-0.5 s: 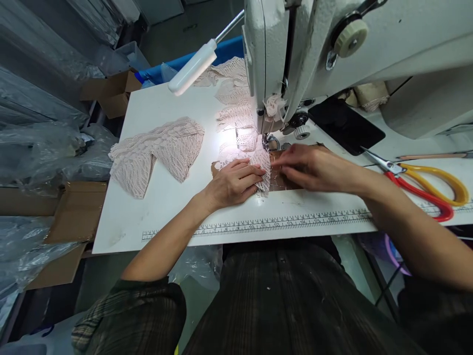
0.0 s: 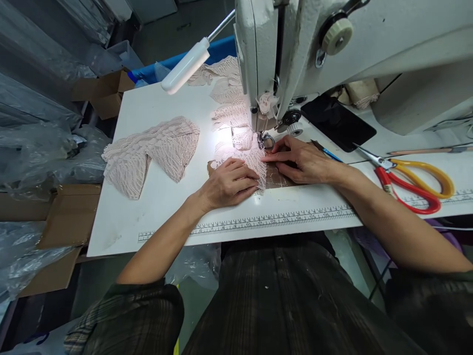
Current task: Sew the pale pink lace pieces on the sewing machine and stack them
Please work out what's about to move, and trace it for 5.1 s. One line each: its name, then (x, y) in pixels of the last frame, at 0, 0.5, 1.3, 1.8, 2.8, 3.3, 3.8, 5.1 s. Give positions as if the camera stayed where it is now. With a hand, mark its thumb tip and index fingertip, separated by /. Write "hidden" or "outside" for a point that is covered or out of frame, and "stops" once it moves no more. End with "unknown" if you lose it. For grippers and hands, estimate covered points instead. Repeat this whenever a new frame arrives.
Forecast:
pale pink lace piece: (250, 164) (250, 158) (246, 154) (244, 147) (242, 142) (242, 142) (243, 142) (239, 138)
left hand: (256, 187)/(256, 189) (256, 184)/(258, 190) (257, 174)/(257, 177) (258, 167)/(259, 169) (254, 163)/(256, 166) (258, 166)/(259, 168) (258, 168)/(260, 172) (260, 176)/(261, 164)
right hand: (278, 165)/(261, 163) (279, 166)/(263, 167) (271, 167)/(261, 159) (273, 161)/(263, 151) (282, 155)/(270, 149) (280, 156)/(268, 150) (276, 163)/(260, 159) (270, 165)/(260, 156)

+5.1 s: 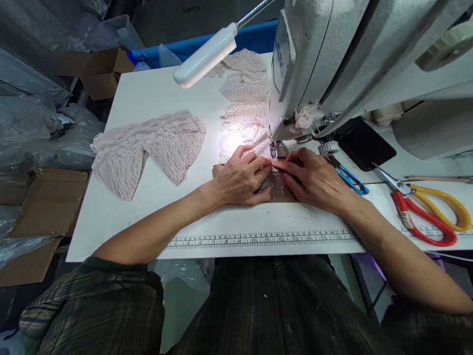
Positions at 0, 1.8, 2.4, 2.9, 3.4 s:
pale pink lace piece: (251, 143) (248, 133) (247, 131) (254, 135) (246, 134)
left hand: (271, 188)/(271, 174) (269, 187)/(270, 159) (268, 169)/(270, 147) (258, 138)/(257, 130) unknown
right hand: (283, 177)/(271, 164) (290, 156)/(287, 157) (298, 161)/(298, 158) (296, 165)/(294, 158) (294, 165)/(293, 154)

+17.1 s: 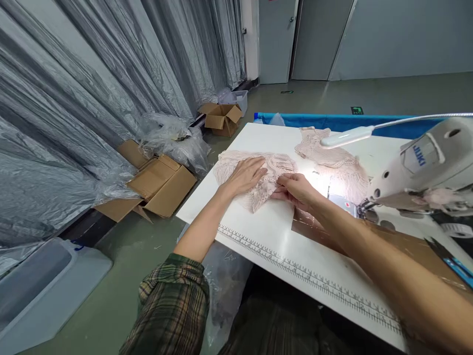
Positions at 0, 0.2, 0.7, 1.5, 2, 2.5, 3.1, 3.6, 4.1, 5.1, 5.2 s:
pale pink lace piece: (264, 180) (289, 208) (378, 276) (399, 309) (386, 261) (383, 252) (333, 238) (331, 236) (335, 237) (330, 241) (332, 242)
left hand: (266, 170)/(268, 164) (265, 171)/(265, 165) (290, 174)/(290, 174) (400, 300)/(367, 299) (337, 236)/(327, 231) (349, 254)/(345, 237) (336, 234)/(329, 207) (335, 227)/(321, 201) (335, 233)/(321, 203) (326, 232)/(327, 209) (327, 233)/(327, 210)
right hand: (272, 183)/(279, 182) (296, 205)/(317, 216) (408, 268)/(419, 289) (417, 315)/(394, 317) (410, 240)/(397, 245) unknown

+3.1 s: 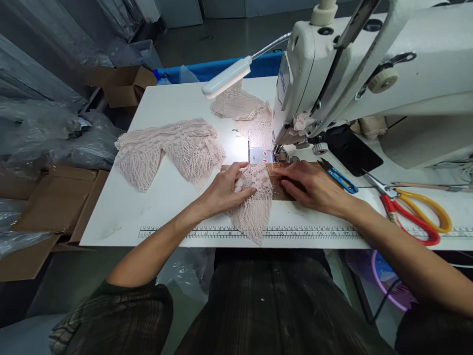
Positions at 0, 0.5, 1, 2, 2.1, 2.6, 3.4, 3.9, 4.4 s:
left hand: (256, 190)/(249, 166) (254, 184)/(242, 162) (255, 189)/(243, 165) (248, 191)/(248, 169) (249, 192)/(248, 169) (251, 196)/(248, 169) (251, 192)/(248, 168) (271, 199)/(270, 190) (268, 191)/(269, 177)
right hand: (285, 182)/(273, 174) (281, 182)/(270, 172) (285, 185)/(277, 183) (281, 186)/(268, 178) (283, 186)/(268, 177) (284, 188)/(268, 176) (282, 186)/(270, 179) (281, 184)/(270, 181) (291, 170)/(278, 170)

